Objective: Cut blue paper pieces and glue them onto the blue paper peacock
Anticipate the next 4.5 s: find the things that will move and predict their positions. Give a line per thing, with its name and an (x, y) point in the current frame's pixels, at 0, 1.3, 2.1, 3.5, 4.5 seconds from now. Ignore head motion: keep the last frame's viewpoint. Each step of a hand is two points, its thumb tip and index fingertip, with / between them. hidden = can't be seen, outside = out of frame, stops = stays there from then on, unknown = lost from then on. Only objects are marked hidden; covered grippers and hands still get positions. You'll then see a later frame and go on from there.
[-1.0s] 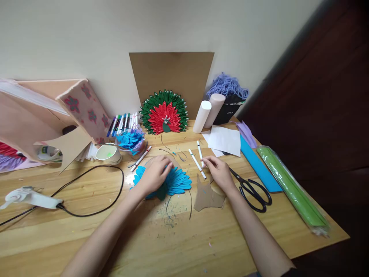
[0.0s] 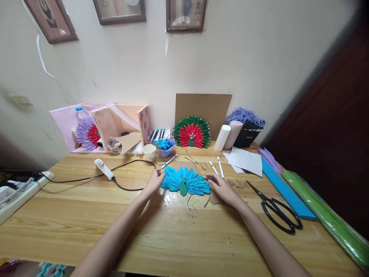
blue paper peacock: (184, 181) (166, 157) (153, 148) (168, 155) (165, 154)
brown cardboard offcut: (216, 199) (216, 199) (216, 199) (216, 199) (198, 180)
left hand: (165, 173)/(162, 170) (150, 157)/(150, 157) (137, 155)/(140, 152) (151, 160)/(156, 156) (149, 159)/(153, 155)
right hand: (208, 180)/(205, 176) (198, 181)/(194, 180) (167, 177)/(162, 177) (204, 165)/(197, 161) (200, 179)/(199, 169)

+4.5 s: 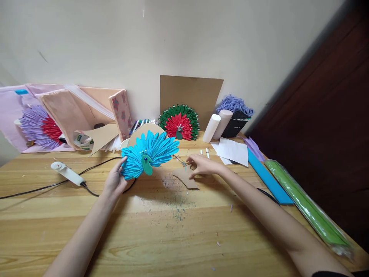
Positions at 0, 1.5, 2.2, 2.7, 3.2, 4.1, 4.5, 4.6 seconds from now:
blue paper peacock: (148, 151) (152, 154) (152, 154) (155, 156) (160, 198) (168, 193) stops
brown cardboard offcut: (186, 178) (192, 152) (191, 154) (196, 137) (213, 137) (186, 143) (172, 121) (169, 117)
left hand: (128, 159)/(133, 154) (132, 161)/(137, 157) (132, 161)/(137, 158) (135, 163)/(139, 159) (147, 177)/(144, 173) (185, 143)/(185, 144) (171, 127)/(170, 132) (166, 123)/(164, 130)
right hand: (189, 176)/(188, 164) (206, 141)/(207, 143) (194, 157)/(192, 149) (198, 144)/(197, 136) (218, 140)/(207, 147) (194, 152)/(194, 152) (197, 156)/(195, 155) (196, 161)/(193, 160)

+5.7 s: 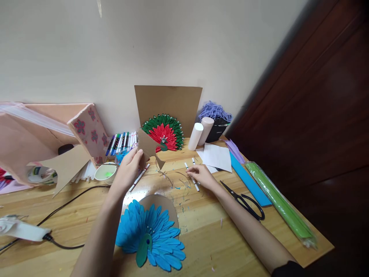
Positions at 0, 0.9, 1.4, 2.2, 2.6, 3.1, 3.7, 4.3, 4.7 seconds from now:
brown cardboard offcut: (147, 144) (164, 154) (202, 158) (199, 157) stops
left hand: (145, 150)/(143, 159) (160, 155)/(164, 157) (200, 156)/(198, 159) (185, 173)/(185, 175) (180, 169)/(181, 171) (191, 171)/(193, 173) (190, 176)/(189, 178) (178, 169)/(176, 171) (185, 170)/(185, 175)
right hand: (188, 173)/(186, 173) (185, 175)/(183, 173) (187, 177)/(187, 177) (189, 172)/(185, 171) (192, 171)/(187, 169) (191, 172)/(188, 173) (190, 174)/(188, 175) (192, 168)/(189, 172) (196, 166)/(187, 169)

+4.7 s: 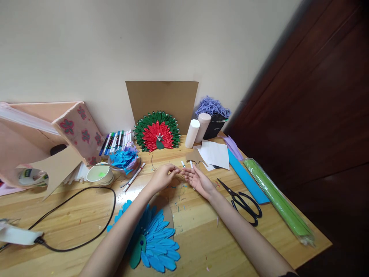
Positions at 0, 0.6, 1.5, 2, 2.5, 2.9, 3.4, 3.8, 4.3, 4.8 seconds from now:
brown cardboard offcut: (194, 155) (194, 155) (194, 155) (193, 156) (190, 147) (130, 130) (111, 139) stops
white marker pen: (183, 164) (183, 164) (183, 164) (183, 164) (183, 164) (183, 164) (183, 164) (183, 164) (183, 164) (197, 165)
left hand: (180, 170)/(181, 174) (175, 168)/(175, 172) (174, 169)/(174, 170) (172, 167)/(169, 170) (161, 171)/(162, 172) (143, 172)/(146, 172) (139, 183)/(134, 189) (165, 192)/(163, 173) (174, 173)/(174, 169) (171, 176)/(167, 171)
right hand: (192, 165)/(183, 168) (190, 166)/(181, 167) (192, 166)/(182, 171) (195, 162)/(197, 155) (196, 152)/(193, 152) (136, 133)/(132, 133) (148, 143)/(144, 143) (193, 166)/(197, 166) (192, 171)/(191, 172) (198, 169)/(198, 170)

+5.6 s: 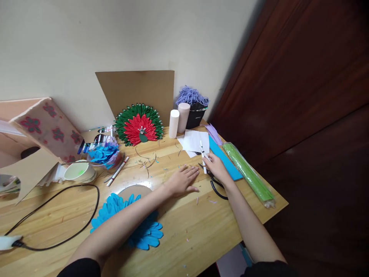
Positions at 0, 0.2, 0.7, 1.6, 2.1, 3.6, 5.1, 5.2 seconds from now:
white marker pen: (204, 162) (206, 161) (213, 168) (214, 173) (188, 156) (154, 154) (153, 151) (153, 151)
white marker pen: (202, 148) (205, 148) (214, 155) (214, 164) (184, 146) (157, 153) (174, 146) (174, 146)
left hand: (200, 192)/(202, 173) (188, 181)/(179, 163) (210, 212)/(203, 179) (209, 184)/(200, 165) (174, 152)/(165, 144) (139, 175)/(141, 165) (147, 162)/(148, 155) (148, 164)/(145, 153)
right hand: (203, 158)/(204, 160) (205, 157)/(205, 159) (211, 162)/(212, 166) (212, 168)/(213, 171) (187, 154)/(189, 157) (163, 156)/(164, 157) (157, 159)/(154, 158) (158, 163)/(154, 154)

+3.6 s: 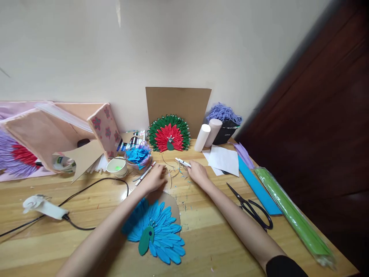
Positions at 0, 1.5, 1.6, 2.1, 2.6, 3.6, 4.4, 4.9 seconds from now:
white marker pen: (184, 162) (201, 158) stops
bunch of thin cardboard trimmings: (174, 171) (178, 167) (179, 167) (177, 168) (178, 170) (140, 144) (136, 155) (136, 155)
left hand: (165, 180)/(167, 170) (173, 169)/(175, 162) (175, 171)/(173, 159) (179, 170)/(177, 166) (178, 173)/(177, 171) (143, 144)/(140, 142) (128, 193)/(131, 178) (129, 245)/(125, 211)
right hand: (189, 167)/(190, 167) (184, 168)/(181, 167) (185, 172)/(181, 162) (179, 171)/(175, 167) (180, 170)/(180, 172) (145, 142)/(141, 142) (153, 153)/(156, 157) (171, 196)/(170, 195)

